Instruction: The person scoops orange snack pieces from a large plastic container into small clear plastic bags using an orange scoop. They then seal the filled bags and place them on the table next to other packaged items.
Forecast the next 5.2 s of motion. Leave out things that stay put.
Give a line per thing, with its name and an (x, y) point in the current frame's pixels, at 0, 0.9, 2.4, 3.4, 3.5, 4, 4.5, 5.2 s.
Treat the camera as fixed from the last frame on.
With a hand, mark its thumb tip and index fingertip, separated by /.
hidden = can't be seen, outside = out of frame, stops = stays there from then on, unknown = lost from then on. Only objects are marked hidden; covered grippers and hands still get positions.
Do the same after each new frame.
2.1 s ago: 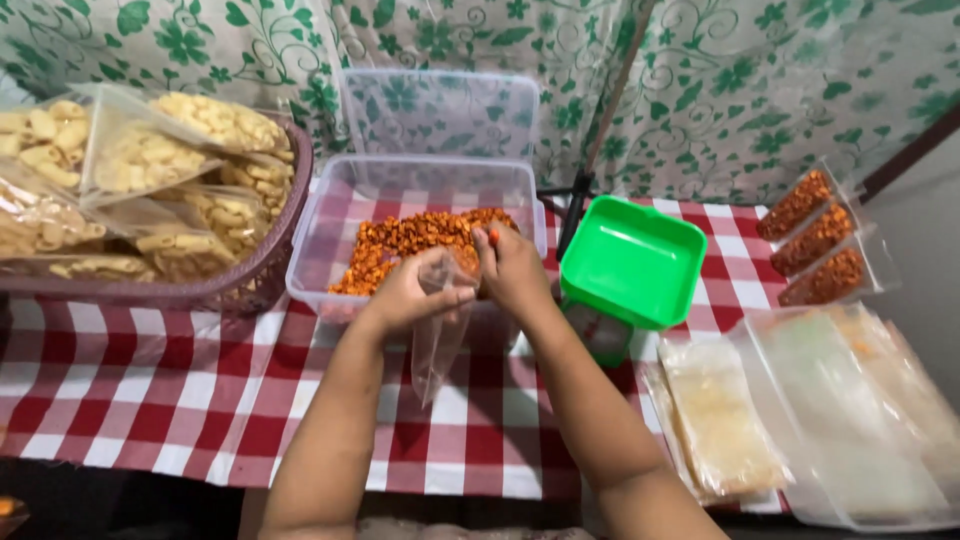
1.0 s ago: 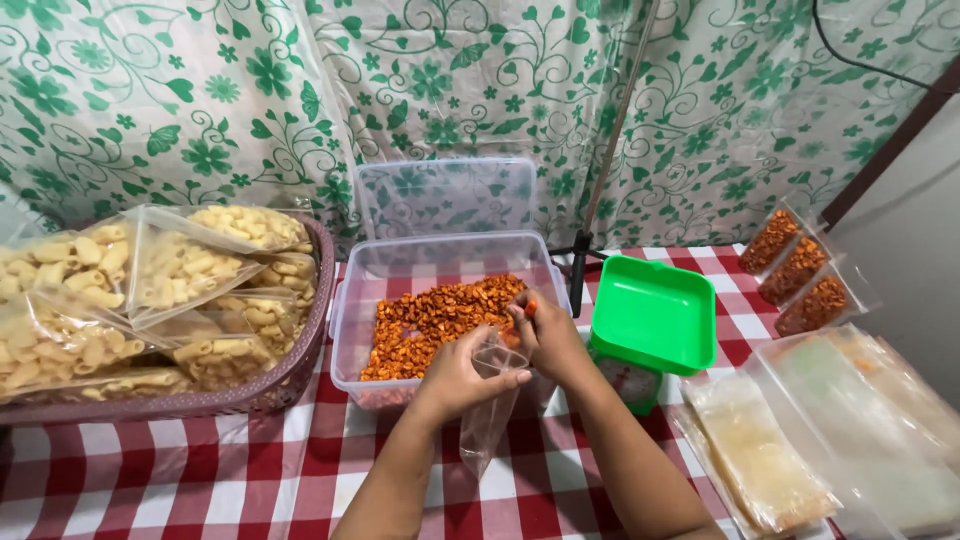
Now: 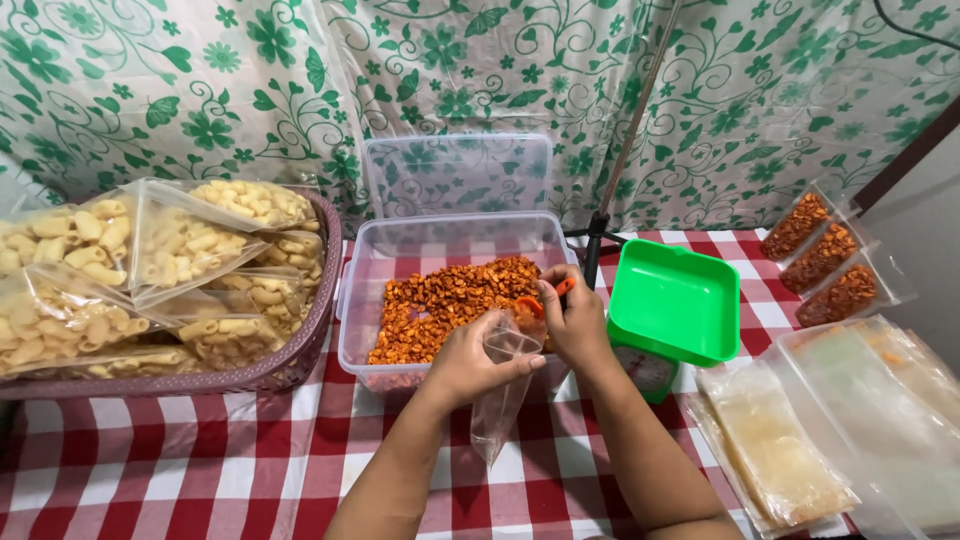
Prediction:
small clear plastic bag: (501, 393) (501, 345) (463, 345) (477, 379) stops
orange plastic scoop: (542, 303) (588, 228) hidden (540, 275) (541, 281) (538, 292) stops
left hand: (545, 362)/(519, 337) (534, 376)/(517, 265) (487, 336)/(465, 285) (521, 343)/(505, 318) stops
right hand: (540, 281)/(543, 277) (623, 189)/(628, 180) (514, 310)/(498, 307) (534, 263)/(534, 268) (535, 267)/(535, 269) (533, 278)/(533, 279) stops

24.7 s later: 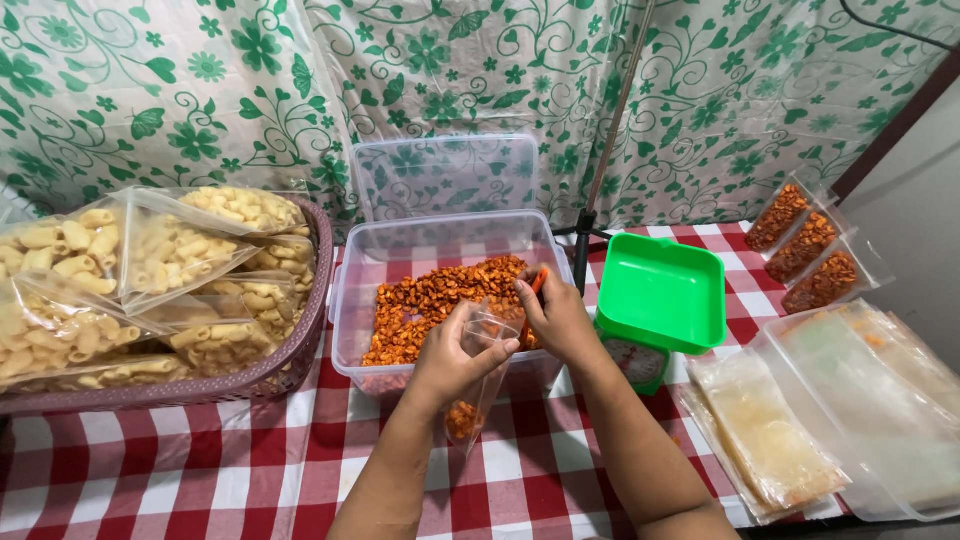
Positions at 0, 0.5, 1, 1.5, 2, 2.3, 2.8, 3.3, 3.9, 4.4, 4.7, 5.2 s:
small clear plastic bag: (478, 382) (478, 383) (481, 376) (480, 346) (466, 351) (459, 371) stops
orange plastic scoop: (528, 295) (546, 282) (565, 260) (526, 243) (527, 250) (502, 287) (510, 310) (509, 308) (512, 304) (512, 303) (516, 299) (517, 294)
left hand: (521, 347)/(497, 322) (519, 345)/(495, 321) (526, 338)/(500, 316) (523, 299)/(474, 276) (511, 309)/(476, 285) (500, 333)/(480, 309) (495, 328)/(481, 310) stops
right hand: (520, 283)/(520, 281) (536, 269)/(537, 269) (586, 220)/(598, 210) (525, 221)/(524, 209) (531, 301)/(509, 294) (512, 306)/(496, 300) (507, 321)/(503, 322) (509, 313)/(511, 320) (504, 311)/(512, 322) (498, 305)/(512, 323) (502, 296)/(510, 319) (506, 290)/(509, 313)

